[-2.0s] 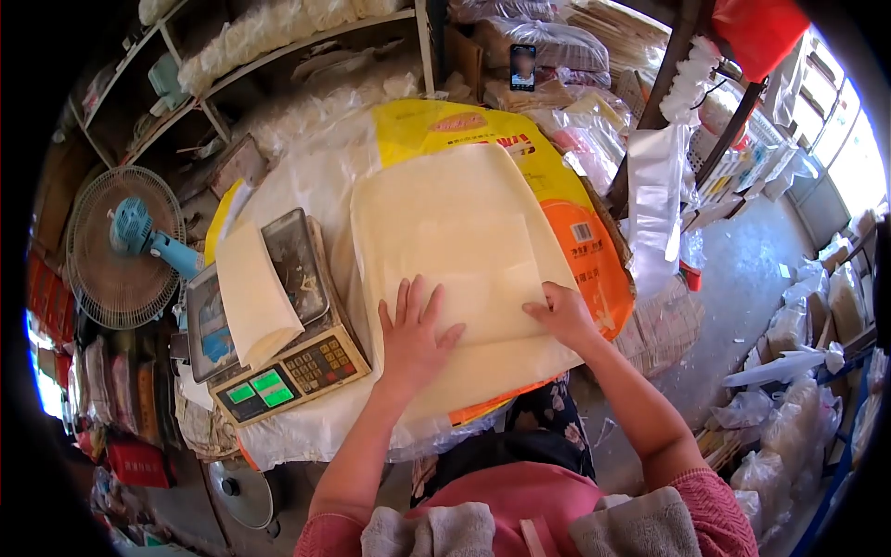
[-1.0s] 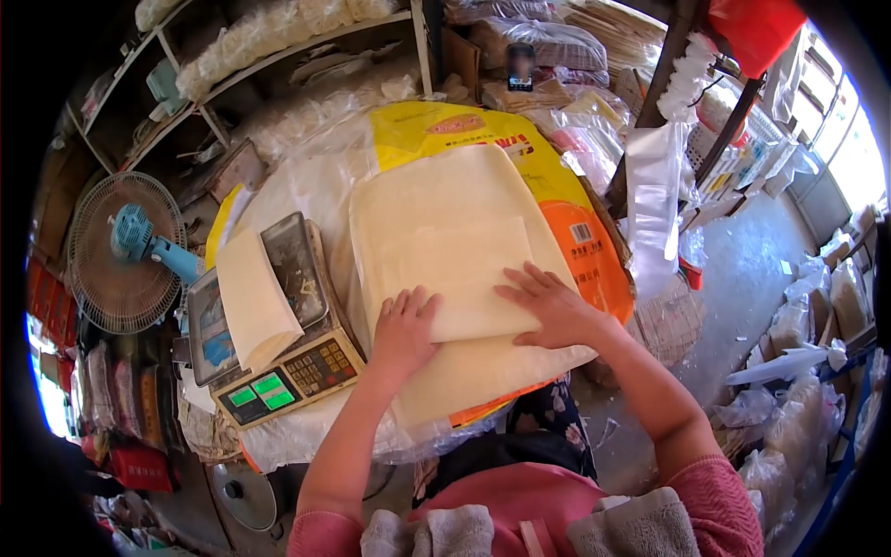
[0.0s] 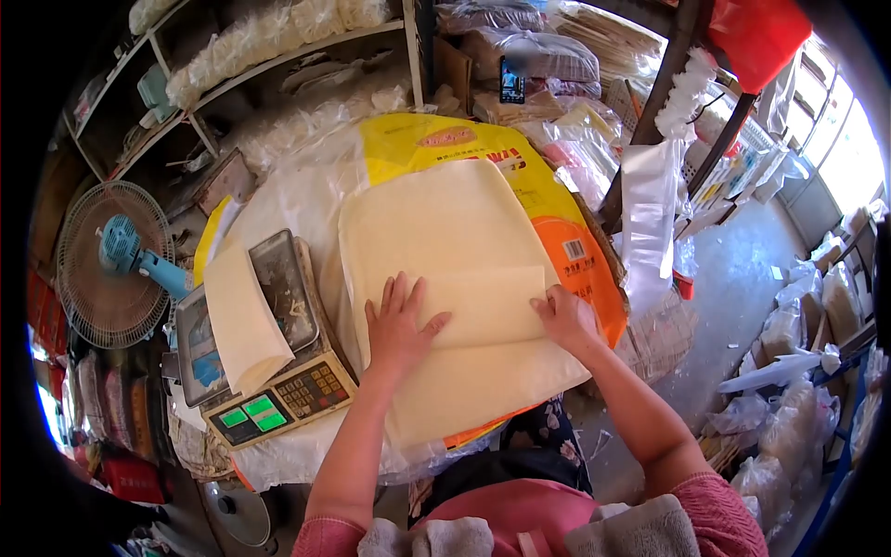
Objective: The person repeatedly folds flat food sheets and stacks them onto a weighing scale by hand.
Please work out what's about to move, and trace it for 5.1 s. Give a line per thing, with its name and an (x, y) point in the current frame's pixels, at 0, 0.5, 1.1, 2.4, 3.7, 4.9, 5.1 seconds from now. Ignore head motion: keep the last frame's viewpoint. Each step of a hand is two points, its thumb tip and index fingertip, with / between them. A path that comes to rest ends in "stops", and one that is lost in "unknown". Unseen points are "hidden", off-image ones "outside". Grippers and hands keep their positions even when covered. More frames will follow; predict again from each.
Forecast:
pale yellow tofu sheet: (471, 308) (466, 312) (468, 312) (454, 329) (240, 315) stops
pale yellow tofu sheet: hidden hidden hidden hidden (436, 320) (455, 276) (454, 271)
right hand: (535, 304)/(548, 300) (498, 317)/(499, 278) (498, 317)/(499, 278) (481, 342)/(477, 316) (431, 427)/(423, 415) (506, 343)/(490, 324) (510, 324)/(490, 310)

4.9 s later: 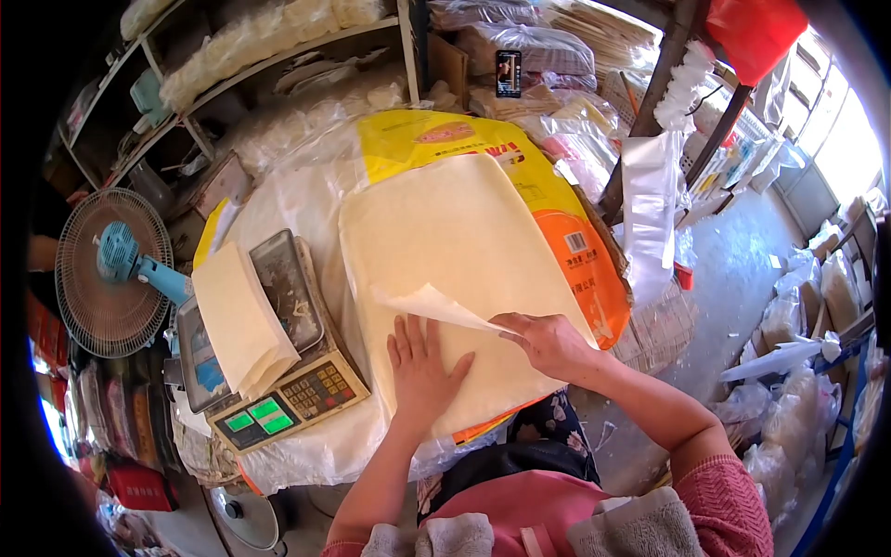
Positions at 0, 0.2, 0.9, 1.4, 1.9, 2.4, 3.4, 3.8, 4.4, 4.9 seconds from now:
pale yellow tofu sheet: (459, 272) (459, 266) (472, 308) (466, 309) (455, 277) (453, 274) (460, 323) (459, 300) (474, 323) (471, 299)
left hand: (468, 358)/(429, 317) (468, 358)/(429, 317) (407, 372)/(407, 351) (388, 389)/(393, 382) (399, 346)/(379, 321) (445, 366)/(422, 330) (396, 379)/(371, 349) (430, 351)/(406, 320) (410, 346)/(399, 325) (448, 307)/(419, 275)
right hand: (514, 337)/(496, 318) (517, 317)/(496, 304) (549, 408)/(524, 396) (591, 351)/(573, 346) (545, 292)/(562, 296) (541, 291)/(549, 263) (529, 377)/(512, 357) (530, 327)/(539, 312) (543, 340)/(537, 307) (513, 286)/(514, 246)

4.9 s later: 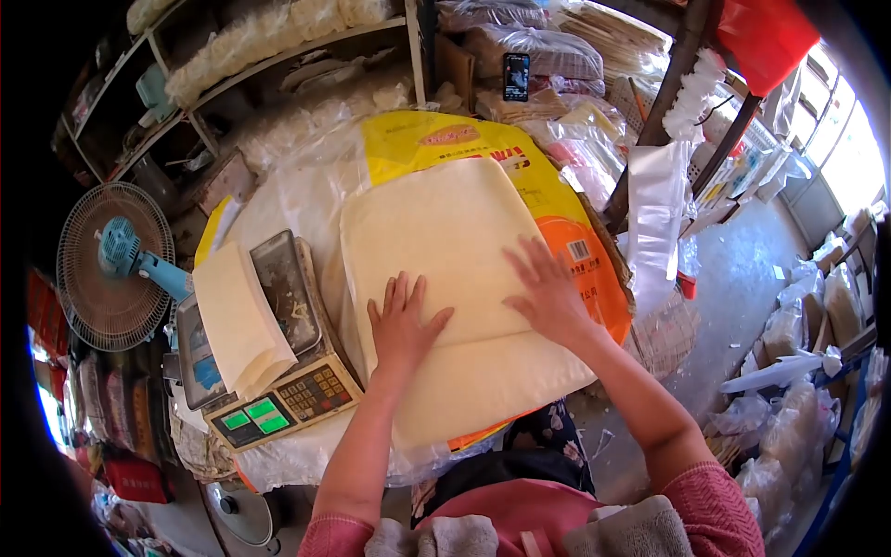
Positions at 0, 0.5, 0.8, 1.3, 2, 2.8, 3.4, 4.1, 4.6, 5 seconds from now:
pale yellow tofu sheet: (471, 306) (414, 321) (215, 294) (239, 320) stops
pale yellow tofu sheet: hidden hidden (459, 293) (459, 293) (459, 293) (458, 287) (462, 271) (462, 270) (461, 269) (448, 239)
left hand: (447, 313)/(419, 280) (422, 359)/(383, 323) (227, 347)/(197, 313) (232, 355)/(213, 332) (333, 403)/(301, 376) (425, 393)/(420, 365) (458, 374)/(419, 337) unknown
right hand: (513, 295)/(516, 255) (471, 370)/(471, 327) (474, 372)/(467, 338) (473, 369)/(466, 338) (417, 425)/(419, 421) (448, 398)/(436, 346) (484, 367)/(463, 348) (485, 363)/(466, 346) (492, 352)/(468, 335) (549, 310)/(525, 270)

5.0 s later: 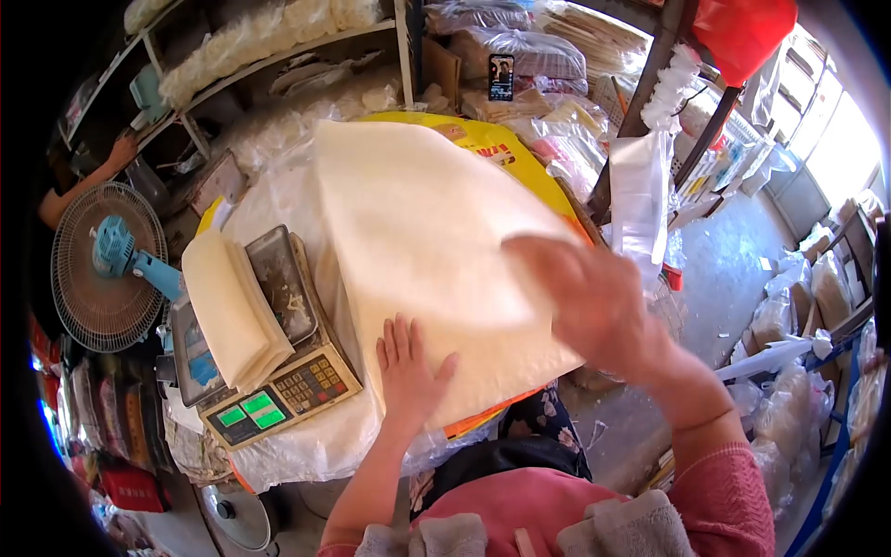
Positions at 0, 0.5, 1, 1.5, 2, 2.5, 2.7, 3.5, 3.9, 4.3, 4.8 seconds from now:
pale yellow tofu sheet: (439, 230) (455, 306) (450, 297) (445, 274) (445, 275) (436, 293) (450, 315) (454, 288) stops
left hand: (452, 360)/(417, 325) (404, 388)/(406, 374) (372, 368)/(378, 364) (425, 355)/(401, 319) (412, 361)/(404, 327) (366, 344)/(325, 320) (391, 374)/(373, 340) (425, 352)/(410, 315) (395, 298)/(374, 276) unknown
right hand: (539, 277)/(516, 239) (548, 406)/(517, 395) (565, 340)/(554, 323) (539, 294)/(552, 289) (501, 319)/(495, 286) (472, 338)/(442, 321) (516, 374)/(504, 354) (509, 346)/(500, 288) (516, 277)/(540, 291) (489, 289)/(488, 251) (487, 290)/(483, 255)

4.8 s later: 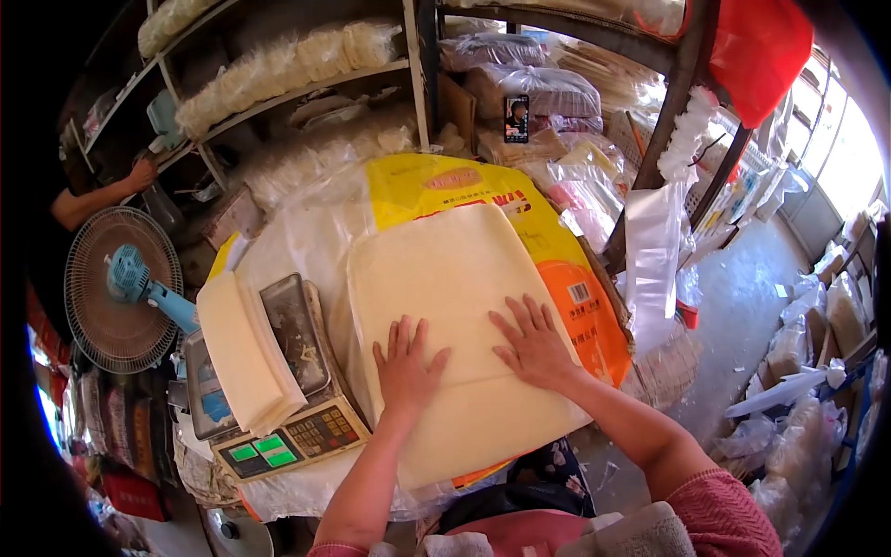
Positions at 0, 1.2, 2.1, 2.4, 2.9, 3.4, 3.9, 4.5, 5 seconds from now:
pale yellow tofu sheet: (466, 345) (304, 344) (263, 361) (256, 358) (247, 351) stops
pale yellow tofu sheet: hidden (454, 354) (454, 354) (454, 354) (457, 339) (442, 242) (474, 380) (459, 324) (459, 330)
left hand: (445, 353)/(421, 323) (307, 406)/(263, 369) (274, 329)/(251, 309) (255, 324)/(237, 304) (454, 424)/(441, 398) (460, 423)/(430, 383) (409, 452)/(413, 440) (390, 386)/(368, 367) (439, 417)/(423, 381)
right hand: (499, 349)/(496, 314) (460, 441)/(453, 410) (454, 460)/(438, 450) (433, 477)/(426, 468) (479, 436)/(471, 411) (557, 343)/(530, 316) (580, 439)/(546, 428) (558, 346)/(561, 340) (521, 371)/(517, 338)

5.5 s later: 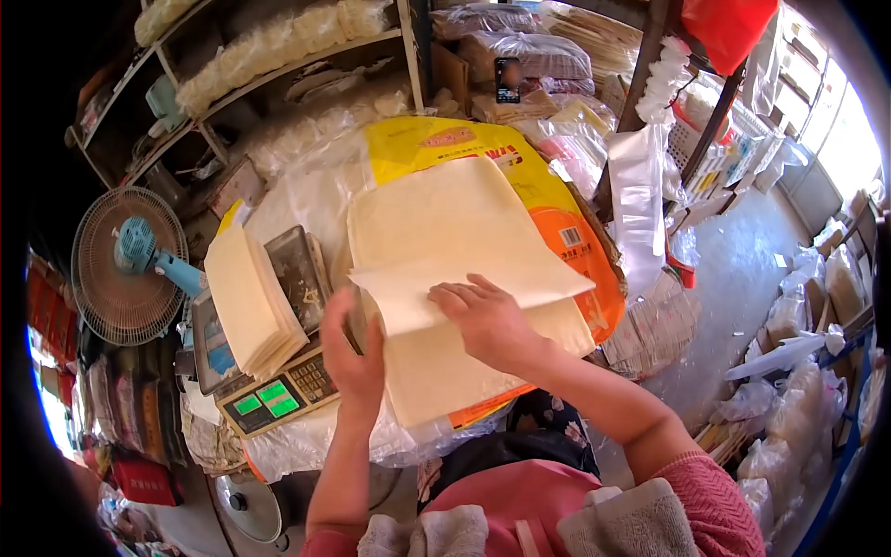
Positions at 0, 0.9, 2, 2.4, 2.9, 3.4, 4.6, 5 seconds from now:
pale yellow tofu sheet: (459, 285) (462, 288) (463, 289) (480, 301) (233, 291) (256, 300) (245, 303) (245, 303)
pale yellow tofu sheet: hidden hidden hidden hidden (434, 289) (434, 289) (433, 256) (441, 243)
left hand: (377, 325)/(355, 299) (457, 356)/(429, 310) (429, 288)/(411, 263) (459, 341)/(441, 310) (224, 324)/(207, 298) (233, 251)/(213, 239) (458, 352)/(424, 316) (434, 344)/(402, 309)
right hand: (458, 328)/(432, 301) (497, 327)/(502, 266) (495, 286)/(494, 252) (498, 315)/(498, 292) (447, 342)/(445, 314) (466, 341)/(459, 324) (506, 285)/(483, 272) (510, 329)/(478, 297)

